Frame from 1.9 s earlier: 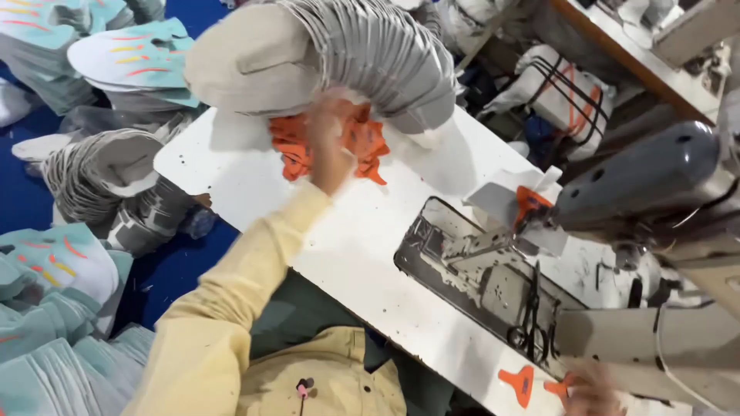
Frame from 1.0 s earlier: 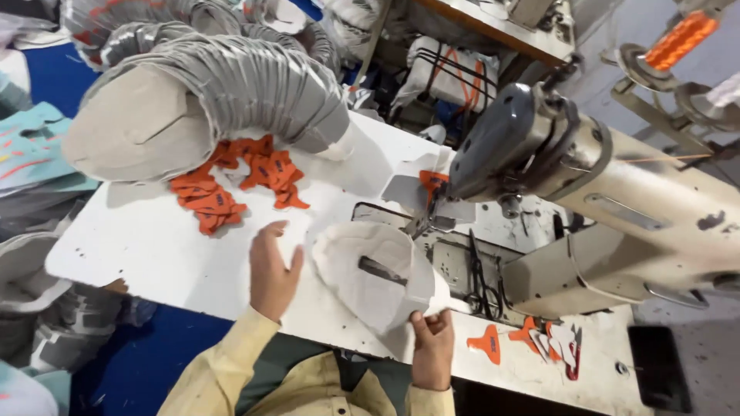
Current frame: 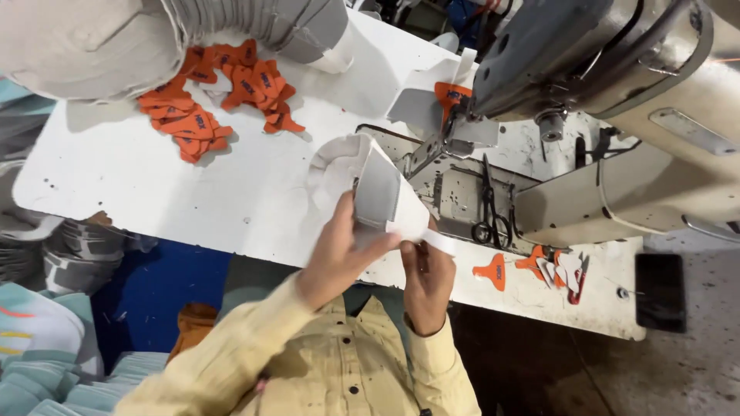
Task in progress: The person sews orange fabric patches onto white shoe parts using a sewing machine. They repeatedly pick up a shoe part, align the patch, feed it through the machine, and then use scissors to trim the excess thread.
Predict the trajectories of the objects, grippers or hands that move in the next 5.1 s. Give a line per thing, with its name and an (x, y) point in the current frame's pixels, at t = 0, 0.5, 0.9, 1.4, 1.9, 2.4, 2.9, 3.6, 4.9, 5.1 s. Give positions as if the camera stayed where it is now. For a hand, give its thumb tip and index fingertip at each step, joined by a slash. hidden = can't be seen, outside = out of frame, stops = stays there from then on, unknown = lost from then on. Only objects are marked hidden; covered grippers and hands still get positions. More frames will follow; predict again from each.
grey and white shoe upper: (370, 191) (403, 195) (402, 191) (400, 194) (397, 194) (394, 194) (395, 200) (394, 199) (402, 187) (402, 185)
left hand: (382, 235)/(365, 185) (421, 233)/(400, 184) (412, 236)/(402, 223) (408, 233)/(394, 235) (405, 230)/(393, 232) (402, 227)/(382, 232) (213, 126)/(194, 114) (204, 151)/(186, 122) (409, 214)/(413, 199) (407, 216)/(411, 201)
right hand: (408, 241)/(419, 218) (442, 238)/(431, 219) (445, 235)/(432, 219) (443, 240)/(432, 221) (440, 239)/(429, 224) (420, 243)/(423, 230) (431, 240)/(434, 229) (432, 237)/(434, 229) (434, 223)/(434, 211) (432, 224)/(431, 213)

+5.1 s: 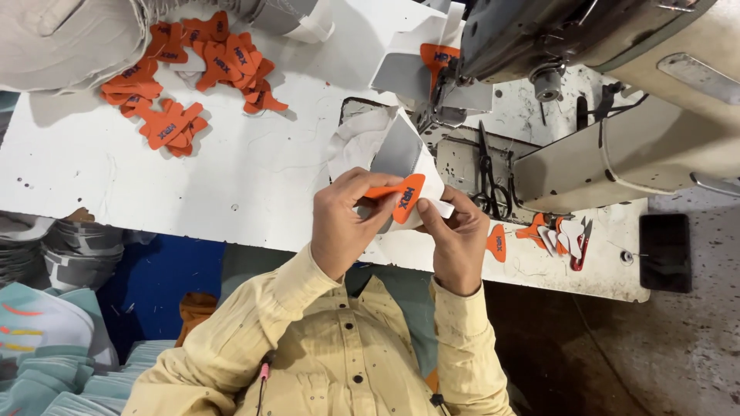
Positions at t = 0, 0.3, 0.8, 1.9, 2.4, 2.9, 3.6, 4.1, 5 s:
grey and white shoe upper: (387, 162) (384, 162) (381, 164) (369, 182) (414, 232) (432, 139) (439, 119) (443, 112) (441, 99)
orange logo patch: (405, 196) (403, 198) (403, 198) (381, 219) (400, 250) (434, 135) (439, 113) (442, 100) (438, 68)
left hand: (393, 195)/(397, 179) (394, 200)/(393, 182) (395, 202)/(392, 188) (376, 219)/(365, 195) (396, 256)/(406, 223) (425, 140)/(429, 92) (430, 113)/(428, 66) (429, 100)/(430, 53) (432, 68)/(484, 37)
right hand: (422, 201)/(421, 190) (420, 203)/(419, 192) (416, 204)/(418, 192) (421, 231)/(422, 218) (448, 275)/(421, 238) (471, 179)/(450, 124) (483, 152)/(463, 102) (484, 148)/(468, 112) (450, 137)/(458, 89)

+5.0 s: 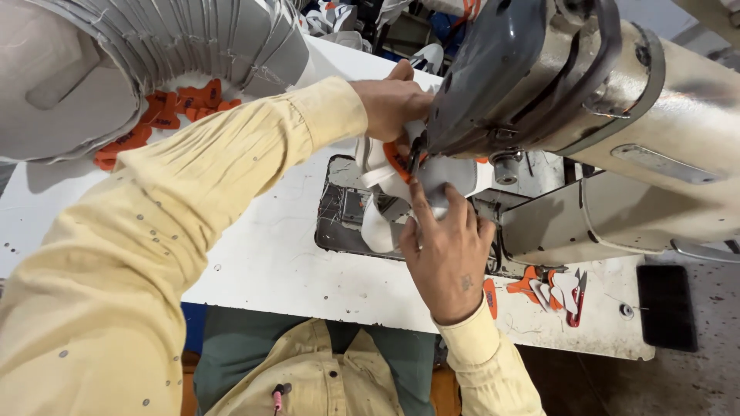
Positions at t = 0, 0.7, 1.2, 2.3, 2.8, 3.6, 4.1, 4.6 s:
grey and white shoe upper: (405, 185) (392, 186) (384, 189) (401, 190) (399, 198) (392, 209) stops
grey and white shoe upper with orange patch: (403, 130) (403, 130) (403, 130) (403, 130) (403, 130) (332, 155) (330, 154) (307, 154)
orange logo patch: (399, 158) (396, 154) (392, 156) (396, 172) (394, 180) (386, 189) stops
black scissors: hidden hidden hidden hidden (473, 228) (386, 323) (351, 230) (402, 297)
left hand: (401, 148)/(448, 119) (388, 156)/(391, 120) (388, 160)/(383, 121) (398, 187)/(372, 174) (397, 187)/(369, 177) (300, 178)/(270, 152) (306, 194)/(295, 185) (272, 181)/(262, 156)
right hand: (415, 223)/(418, 179) (453, 196)/(434, 169) (456, 188)/(436, 165) (430, 147)/(428, 132) (472, 252)/(485, 230) (402, 338)/(399, 303) (333, 253)/(347, 236) (375, 302)/(389, 295)

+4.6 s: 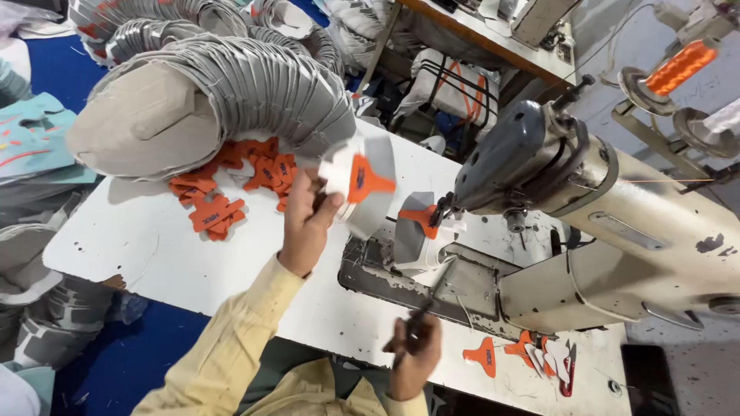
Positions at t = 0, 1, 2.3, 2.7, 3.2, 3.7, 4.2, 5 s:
grey and white shoe upper: (424, 237) (424, 237) (422, 216) (423, 217) (426, 226) (427, 225) (428, 218) (423, 196)
orange logo patch: (423, 220) (423, 220) (423, 189) (423, 193) (427, 220) (428, 217) (433, 214) (432, 186)
black scissors: (421, 312) (466, 289) stops
left hand: (339, 195)/(334, 176) (383, 225)/(382, 221) (424, 200)/(415, 189) (390, 197)/(389, 187) (401, 246)/(406, 229) (412, 258)/(419, 234) (421, 249)/(427, 225) (406, 218)/(418, 207)
right hand: (396, 316)/(407, 312) (431, 273)/(455, 251) (450, 252)/(446, 220) (452, 251)/(448, 221) (442, 255)/(445, 224) (461, 231)/(446, 216) (461, 224)/(450, 208) (599, 289)/(619, 271)

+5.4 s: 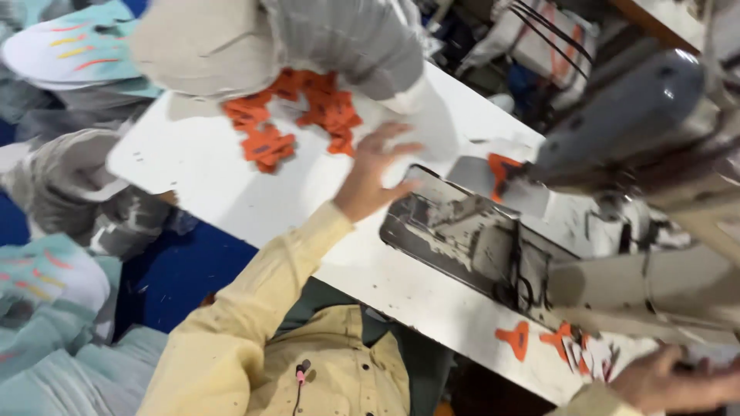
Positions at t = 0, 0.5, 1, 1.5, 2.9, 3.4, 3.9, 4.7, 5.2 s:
black scissors: (517, 275) (517, 275) (517, 275) (517, 275) (517, 275) (517, 275) (517, 275) (542, 282) (430, 291)
pile of orange patches: (291, 116) (330, 115) (351, 171) (347, 168) (352, 154) stops
nested stack of grey shoe uppers: (283, 40) (283, 40) (283, 40) (283, 40) (238, 51) (260, 37) stops
grey and white shoe upper: hidden hidden hidden hidden hidden (209, 139) (283, 211) (386, 252) (399, 237)
left hand: (412, 188)/(418, 160) (327, 140)/(301, 112) (367, 175)/(374, 157) (340, 167)/(317, 145) (284, 87)/(272, 72) (221, 186)/(167, 161) (211, 191)/(196, 179) (332, 225)/(326, 218) (336, 229)/(336, 222)
right hand: (650, 335)/(713, 339) (337, 203)/(354, 162) (341, 209)/(379, 162) (359, 172)/(363, 150) (346, 155)/(351, 126) (389, 309)/(378, 302) (410, 324)/(398, 306) (519, 297)/(520, 288) (457, 343)/(388, 316)

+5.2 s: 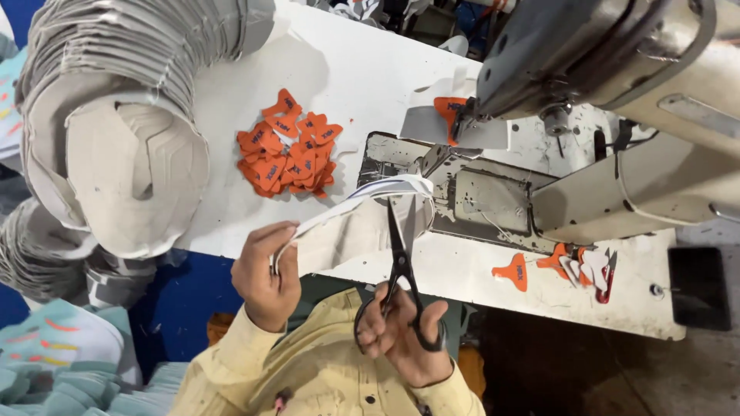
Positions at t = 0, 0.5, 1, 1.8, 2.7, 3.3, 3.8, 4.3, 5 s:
black scissors: (400, 266) (409, 258) (397, 267) (388, 252) (491, 221) stops
grey and white shoe upper: (356, 223) (362, 220) (355, 217) (351, 220) (433, 236) (400, 201) (388, 181) (374, 180) (381, 182)
left hand: (292, 235)/(289, 229) (292, 230)/(285, 223) (289, 230)/(281, 223) (283, 230)/(274, 225) (354, 210)/(350, 191) (367, 196)/(365, 171) (400, 213)/(377, 171) (396, 225)/(387, 214) (390, 211)/(376, 206)
right hand: (443, 306)/(375, 301) (442, 294)/(381, 290) (415, 294)/(364, 296) (401, 288)/(371, 289) (503, 261)/(484, 247) (432, 245)/(447, 222) (437, 228)/(425, 209) (422, 222)/(413, 209) (424, 222)/(417, 210)

